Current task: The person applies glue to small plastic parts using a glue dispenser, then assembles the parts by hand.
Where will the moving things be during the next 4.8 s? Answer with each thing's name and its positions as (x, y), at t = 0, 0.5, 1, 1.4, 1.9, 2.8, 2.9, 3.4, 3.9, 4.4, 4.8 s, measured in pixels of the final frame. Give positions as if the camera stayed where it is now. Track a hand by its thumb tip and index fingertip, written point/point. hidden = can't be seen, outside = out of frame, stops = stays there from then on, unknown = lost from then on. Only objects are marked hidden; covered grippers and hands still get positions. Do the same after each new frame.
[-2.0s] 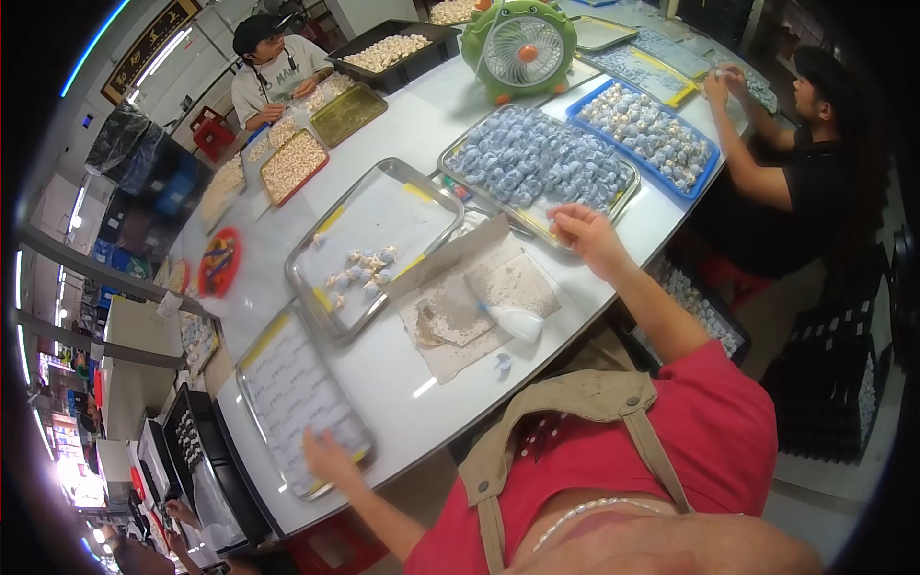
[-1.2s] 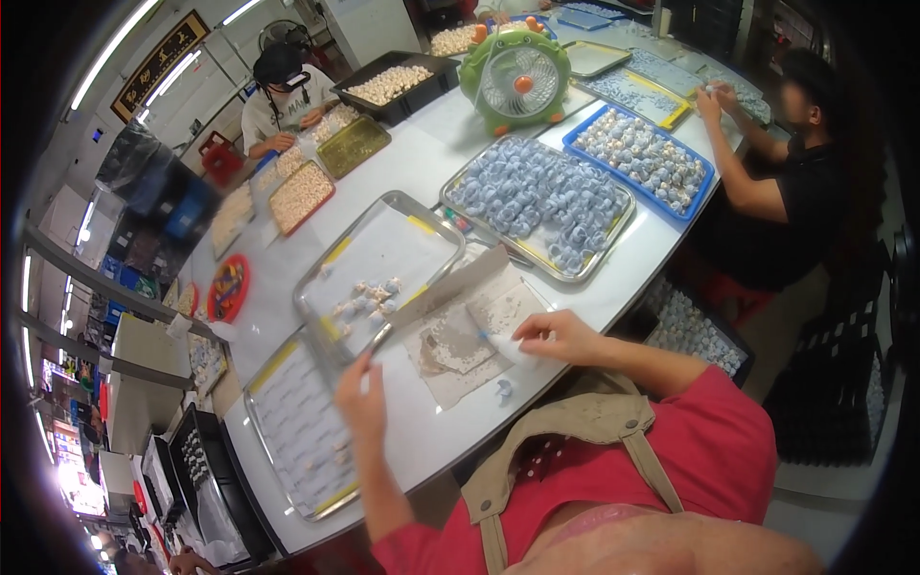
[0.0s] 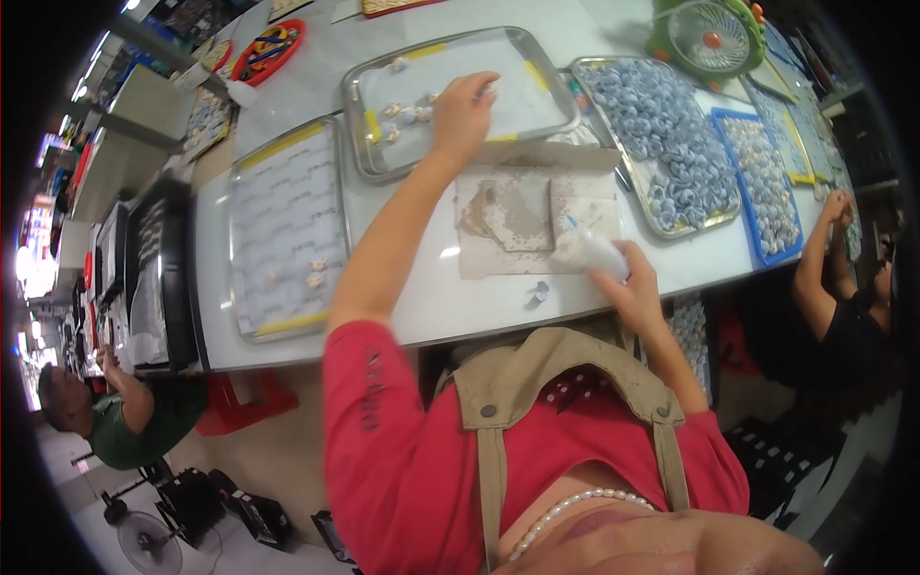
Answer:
white glue bottle with blue nozzle: (598, 252) (611, 235) (643, 254) (631, 275) (624, 279) (630, 278) (636, 253) (597, 211) stops
small cream and blue doll head: (486, 91) (526, 258) (543, 264) (546, 278) (544, 280) (539, 277) (537, 273) (525, 264) (537, 259) (557, 265) (554, 267)
small blue plastic hair piece: hidden hidden hidden hidden hidden hidden hidden (669, 180) (634, 198) (566, 266) (557, 266)
left hand: (496, 95)/(496, 80) (535, 263)/(531, 240) (549, 273)/(546, 243) (559, 294)/(549, 262) (557, 297)/(548, 264) (550, 290)/(539, 264) (549, 286)/(539, 260) (534, 276)/(525, 248) (546, 273)/(538, 242) (563, 286)/(559, 244) (556, 280)/(558, 251)
right hand: (596, 272)/(608, 251) (615, 241)/(609, 234) (650, 259)/(647, 244) (613, 292)/(642, 272) (603, 290)/(630, 274) (612, 282)/(637, 267) (623, 252)/(644, 241) (671, 179)/(671, 172) (630, 210)/(629, 191) (579, 282)/(580, 262) (573, 285)/(577, 272)

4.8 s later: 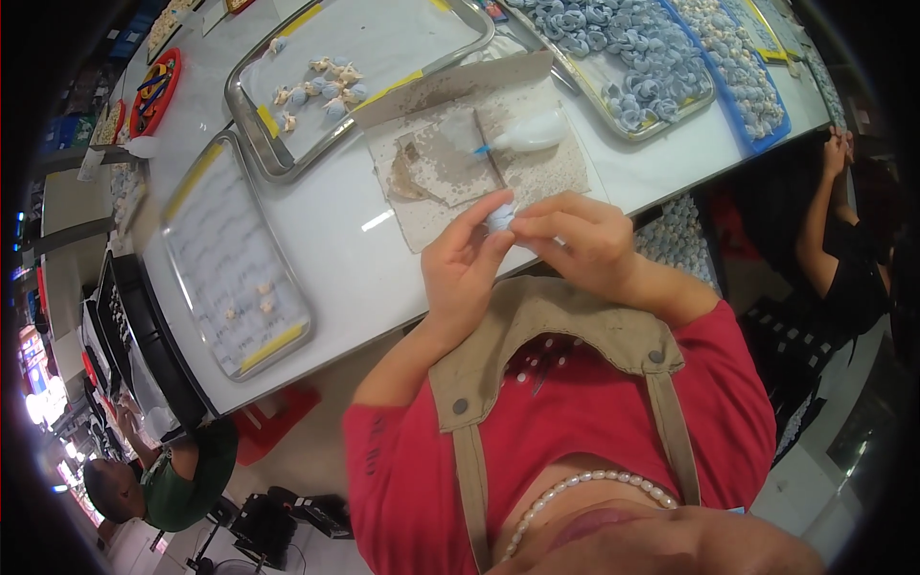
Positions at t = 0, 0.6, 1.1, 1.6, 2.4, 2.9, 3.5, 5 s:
small cream and blue doll head: (499, 220) (507, 236) (518, 241) (529, 253) (473, 255) hidden hidden hidden
small blue plastic hair piece: (502, 217) (508, 235) (519, 239) (529, 252) (473, 253) hidden hidden hidden
left hand: (505, 234)/(500, 197) (517, 249)/(507, 206) (527, 260)/(514, 214) (541, 272)/(533, 224) (477, 264)/(475, 234) (261, 283)/(245, 270) (248, 262)/(234, 245) (295, 101)/(290, 87)
right hand: (527, 236)/(526, 222) (527, 233)/(515, 188) (533, 256)/(500, 207) (540, 273)/(503, 219) (485, 264)/(451, 232) (543, 183)/(532, 178) (549, 186)/(537, 181) (561, 171)/(548, 165)

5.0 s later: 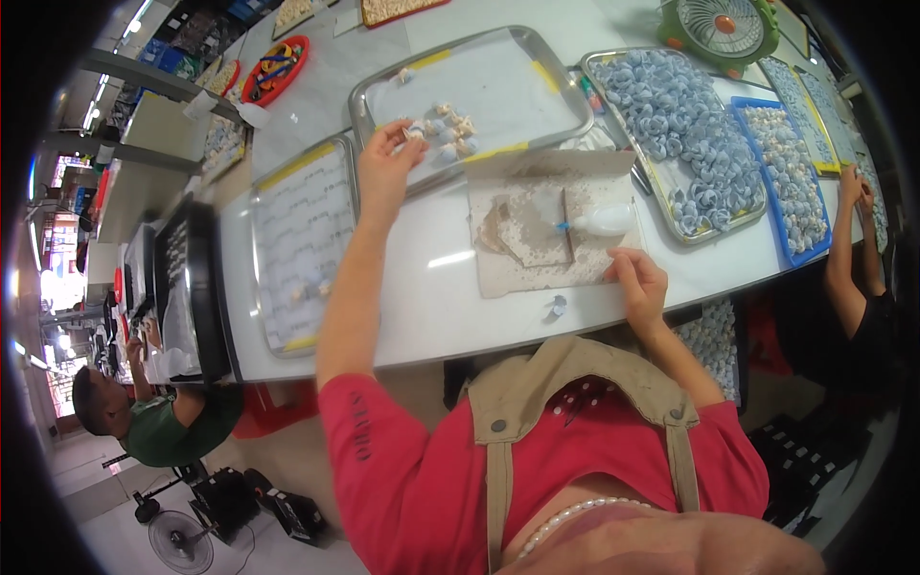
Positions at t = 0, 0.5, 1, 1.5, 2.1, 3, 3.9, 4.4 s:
white glue bottle with blue nozzle: (604, 221) (604, 221) (599, 221) (596, 221) (638, 268) hidden (633, 294) (635, 283)
small cream and blue doll head: (414, 134) (475, 97) (531, 167) (526, 247) (544, 279) stops
left hand: (416, 138)/(413, 123) (471, 105)/(466, 86) (524, 173)/(519, 155) (523, 256)/(521, 226) (550, 289)/(544, 263) (557, 302)/(548, 271) (555, 293)/(548, 272) (548, 293)/(541, 271)
right hand: (619, 260)/(610, 252) (617, 213)/(610, 198) (563, 195)/(555, 173) (613, 232)/(618, 198) (628, 278)/(639, 256) unknown

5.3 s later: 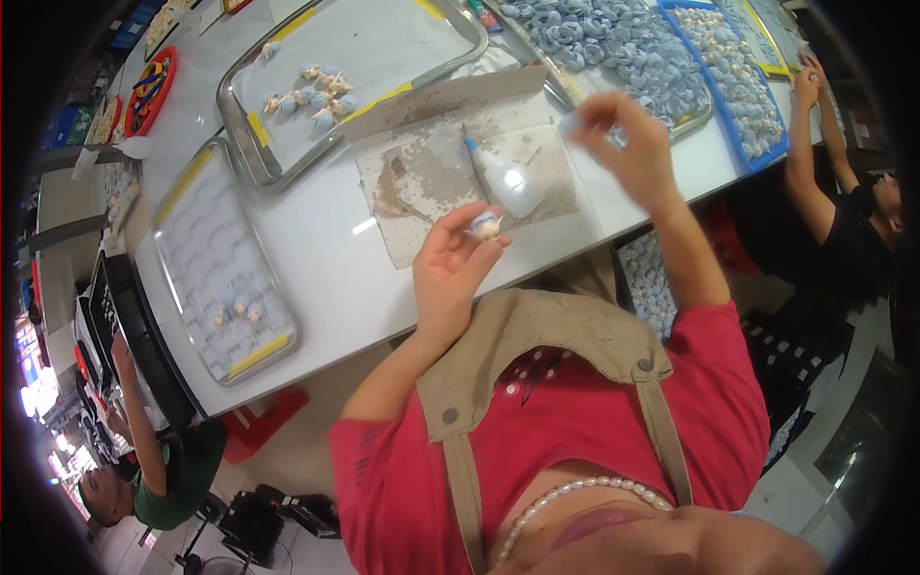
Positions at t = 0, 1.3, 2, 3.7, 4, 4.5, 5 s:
white glue bottle with blue nozzle: (507, 180) (507, 180) (511, 180) (561, 253) (560, 249) (576, 246) (549, 163)
small cream and blue doll head: (484, 226) (511, 268) hidden hidden hidden hidden hidden
small blue plastic hair piece: (571, 126) (512, 267) hidden hidden hidden hidden hidden
left hand: (494, 241)/(480, 205) (519, 284)/(516, 239) (235, 252)/(218, 245) (483, 262)/(471, 228) (483, 262)/(471, 228) (484, 258)/(471, 229) (473, 256)/(457, 224)
right hand: (574, 138)/(582, 118) (522, 296)/(494, 237) (517, 212)/(530, 164) (550, 250)/(578, 224) (549, 249)/(576, 223) (558, 246)/(585, 223) (548, 159)/(557, 148)

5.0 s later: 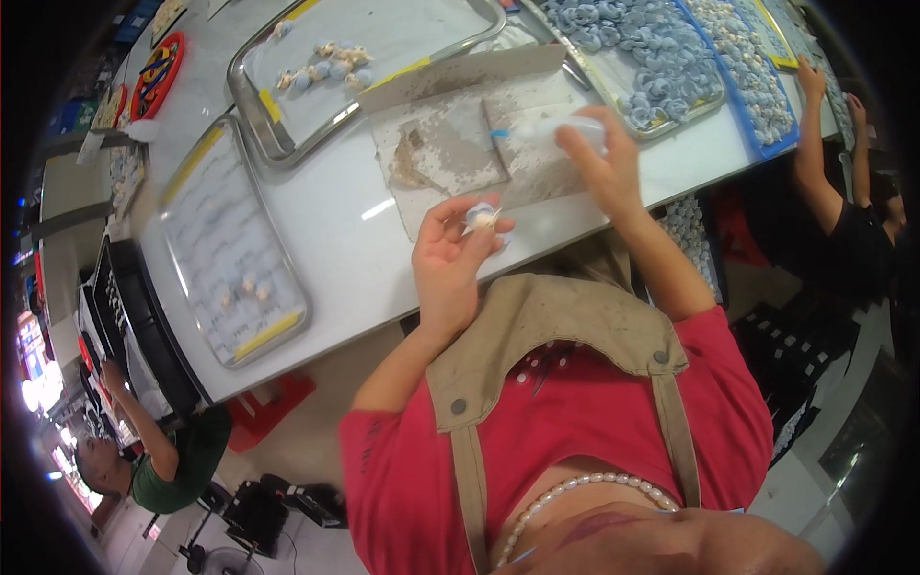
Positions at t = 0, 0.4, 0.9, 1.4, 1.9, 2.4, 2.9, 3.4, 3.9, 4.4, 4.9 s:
white glue bottle with blue nozzle: (563, 135) (532, 156) stops
small cream and blue doll head: (483, 218) (478, 220) (492, 214) (489, 204) (492, 204) (496, 204) (497, 206) (499, 209) (503, 213) (511, 213) (522, 229)
small blue plastic hair piece: hidden hidden (599, 45) (548, 159) (516, 198) (525, 199) (515, 214) (502, 206) (506, 209) (511, 211) (522, 227)
left hand: (488, 230)/(471, 199) (487, 239)/(471, 202) (499, 226)/(486, 193) (495, 218)/(483, 182) unknown
right hand: (561, 135)/(569, 126) (616, 47)/(617, 39) (608, 54)/(606, 40) (561, 168)/(548, 145) (533, 211)/(530, 182) (543, 217)/(540, 188) (535, 224)/(536, 201) (528, 224)/(528, 211) (529, 223)/(529, 194) (530, 221)/(513, 174) (532, 243)/(506, 183)

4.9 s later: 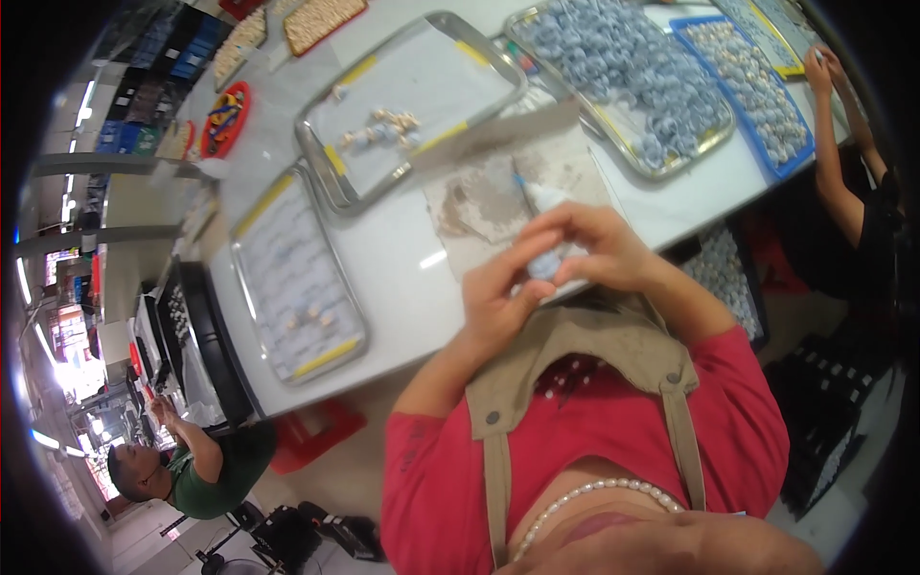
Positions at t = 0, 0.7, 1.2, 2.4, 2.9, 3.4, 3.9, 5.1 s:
white glue bottle with blue nozzle: (545, 198) (545, 198) (545, 198) (564, 201) (601, 202) (594, 252) hidden (570, 188)
small cream and blue doll head: (543, 266) (540, 276) (519, 283) hidden hidden hidden hidden hidden
small blue plastic hair piece: (543, 264) (540, 275) (519, 281) hidden hidden hidden hidden hidden
left hand: (550, 287)/(542, 238) (543, 281)/(542, 251) (518, 290)/(523, 265) (407, 140)/(408, 129) (518, 268)/(513, 237) (534, 273)/(521, 241) (534, 275)/(520, 243) (511, 272)/(499, 239)
right hand: (552, 277)/(529, 228) (543, 285)/(518, 252) (525, 294)/(501, 266) (569, 211)/(572, 182) (606, 206)/(610, 189) (586, 261)/(611, 231) unknown

